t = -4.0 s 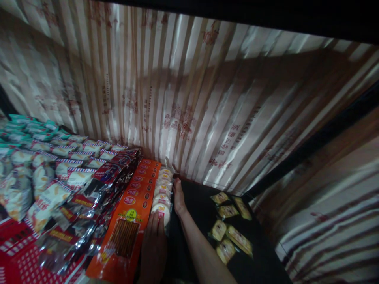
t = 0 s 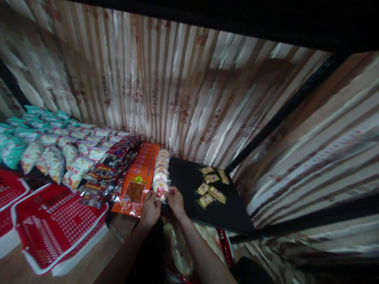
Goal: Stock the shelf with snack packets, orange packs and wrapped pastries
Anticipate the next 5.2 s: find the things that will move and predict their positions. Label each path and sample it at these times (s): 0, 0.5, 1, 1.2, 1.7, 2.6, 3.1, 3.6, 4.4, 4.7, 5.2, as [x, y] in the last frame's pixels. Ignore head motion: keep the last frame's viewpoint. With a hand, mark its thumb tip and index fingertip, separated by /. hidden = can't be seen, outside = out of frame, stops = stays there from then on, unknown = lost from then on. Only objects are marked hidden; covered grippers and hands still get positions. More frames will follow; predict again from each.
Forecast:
round white wrapped pastry: [161, 190] [161, 185] [161, 180] [161, 181] [160, 182] [160, 182] [160, 182] [160, 182] [160, 182] hidden hidden
round white wrapped pastry: hidden hidden hidden hidden hidden [173, 239] [173, 229] [169, 217] [163, 193] [160, 188] [160, 184]
left hand: [157, 199]/[159, 193] [159, 197]/[159, 190] [161, 193]/[160, 185] [161, 194]/[160, 186] [171, 233]/[177, 226] [174, 238]/[173, 224] [168, 222]/[167, 213] [164, 219]/[157, 211] [158, 212]/[158, 200] [159, 204]/[161, 193] [159, 201]/[161, 190]
right hand: [166, 192]/[167, 192] [166, 187]/[166, 188] [166, 183]/[167, 183] [166, 185]/[167, 183] [186, 215]/[183, 212] [179, 238]/[175, 233] [186, 229]/[188, 217] unknown

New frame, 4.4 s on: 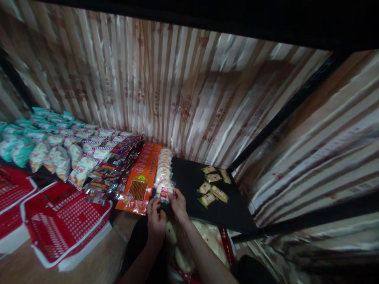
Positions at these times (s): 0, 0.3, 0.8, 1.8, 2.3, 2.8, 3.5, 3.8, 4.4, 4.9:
round white wrapped pastry: [165, 192] [162, 187] [162, 183] [161, 184] [161, 184] [161, 184] [161, 184] [161, 184] [161, 184] hidden
round white wrapped pastry: hidden hidden hidden hidden [180, 237] [183, 232] [178, 242] [176, 228] [165, 204] [162, 193]
left hand: [160, 210]/[160, 199] [161, 203]/[164, 191] [161, 200]/[163, 189] [179, 239]/[174, 226] [177, 242]/[175, 228] [177, 229]/[178, 220] [182, 228]/[182, 224] [167, 211]/[171, 215] [158, 205]/[157, 199] [154, 196]/[156, 187]
right hand: [168, 193]/[168, 190] [167, 190]/[167, 188] [167, 187]/[168, 183] [186, 235]/[183, 228] [185, 242]/[182, 230] [189, 232]/[187, 219] [182, 238]/[173, 216] [180, 226]/[177, 217] [168, 204]/[168, 205] [166, 197]/[167, 194]

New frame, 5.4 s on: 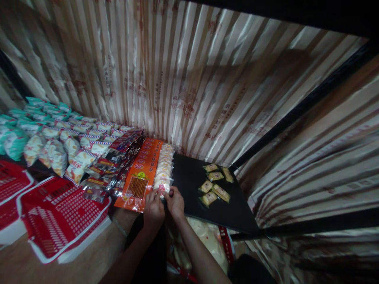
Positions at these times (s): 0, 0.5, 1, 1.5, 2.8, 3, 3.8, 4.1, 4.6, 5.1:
round white wrapped pastry: hidden hidden hidden [181, 232] [179, 232] [176, 227] [170, 209] [165, 198] [161, 191] [161, 190]
left hand: [159, 200]/[162, 191] [160, 198]/[162, 189] [165, 212]/[171, 205] [181, 243]/[178, 225] [180, 236]/[180, 226] [177, 228]/[177, 218] [168, 223]/[162, 217] [159, 223]/[160, 210] [158, 214]/[161, 201] [160, 206]/[164, 193]
right hand: [166, 193]/[168, 190] [166, 189]/[168, 189] [176, 199]/[174, 196] [189, 236]/[186, 228] [189, 230]/[185, 223] [190, 228]/[190, 219] [177, 216]/[180, 201] [173, 203]/[176, 186] [169, 194]/[171, 181] [166, 194]/[173, 180]

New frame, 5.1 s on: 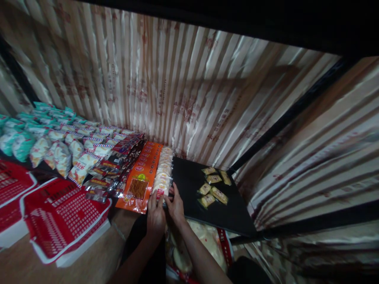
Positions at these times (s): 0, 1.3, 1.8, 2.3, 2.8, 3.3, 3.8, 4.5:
round white wrapped pastry: [160, 192] [163, 188] stops
round white wrapped pastry: hidden hidden hidden hidden hidden hidden [183, 237] [177, 232]
left hand: [160, 207]/[164, 194] [163, 198]/[164, 191] unknown
right hand: [165, 195]/[173, 183] [172, 148]/[171, 146] unknown

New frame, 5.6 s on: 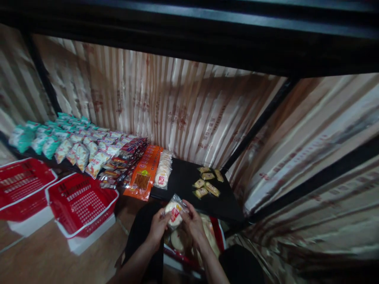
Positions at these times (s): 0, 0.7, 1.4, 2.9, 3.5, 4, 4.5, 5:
round white wrapped pastry: [174, 213] [183, 185] [181, 162] [177, 158] stops
round white wrapped pastry: hidden hidden hidden hidden hidden [180, 226] [178, 211] [183, 200]
left hand: [173, 212]/[173, 214] [176, 194]/[175, 186] [185, 170]/[181, 167] [187, 200]/[193, 202] unknown
right hand: [182, 211]/[183, 202] [186, 188]/[186, 187] [184, 165]/[183, 165] [199, 196]/[198, 195] [188, 240]/[185, 230] [184, 230]/[182, 220] [186, 216]/[189, 210] [188, 204]/[190, 203]

